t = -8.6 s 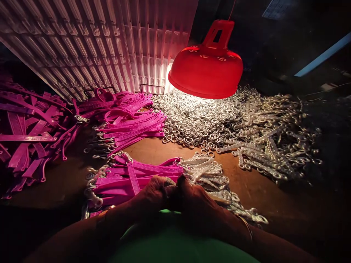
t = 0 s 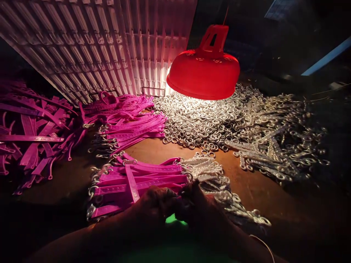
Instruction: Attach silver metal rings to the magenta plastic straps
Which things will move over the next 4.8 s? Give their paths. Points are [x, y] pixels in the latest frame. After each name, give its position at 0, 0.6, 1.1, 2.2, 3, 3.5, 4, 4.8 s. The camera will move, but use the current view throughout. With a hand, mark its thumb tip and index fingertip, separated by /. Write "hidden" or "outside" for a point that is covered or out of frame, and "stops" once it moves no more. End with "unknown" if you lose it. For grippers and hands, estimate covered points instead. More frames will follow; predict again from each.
magenta plastic strap: [177, 196] [169, 193] hidden hidden hidden hidden hidden hidden
magenta plastic strap: hidden hidden hidden [144, 130] [165, 149] [154, 146] [160, 133] [158, 151]
silver studded strap: hidden hidden hidden [242, 146] [172, 141] [159, 138] [163, 141] [163, 143]
silver metal ring: hidden hidden hidden hidden hidden hidden [184, 125] [169, 140]
left hand: [187, 200]/[181, 218] [185, 202]/[173, 211] unknown

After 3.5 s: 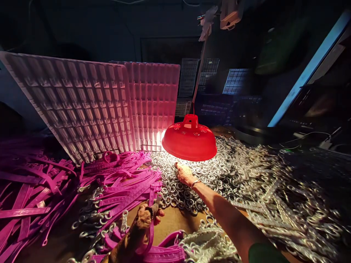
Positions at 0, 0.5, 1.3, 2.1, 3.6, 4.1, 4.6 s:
magenta plastic strap: [151, 216] [158, 199] [156, 224] [174, 216] [161, 225] stops
silver studded strap: [157, 202] [161, 210] [161, 212] [182, 221] hidden [191, 233] [189, 233]
silver metal ring: hidden [182, 186] [167, 208] [181, 212] [169, 196] [171, 198] [171, 201]
left hand: [152, 199]/[158, 210] [165, 207]/[164, 211] [166, 204]/[169, 213] [177, 218]/[179, 211] [167, 196]/[168, 204] unknown

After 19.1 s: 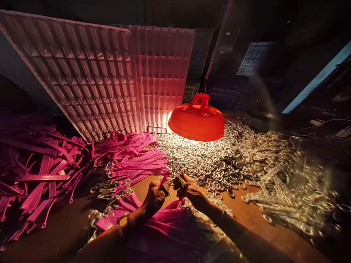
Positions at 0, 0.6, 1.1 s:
magenta plastic strap: [164, 181] [158, 192] [159, 188]
left hand: [172, 180]/[170, 189] [168, 186]/[165, 192] [163, 167]/[165, 175]
right hand: [174, 180]/[175, 183] [172, 188]/[172, 188] [180, 158]/[182, 162]

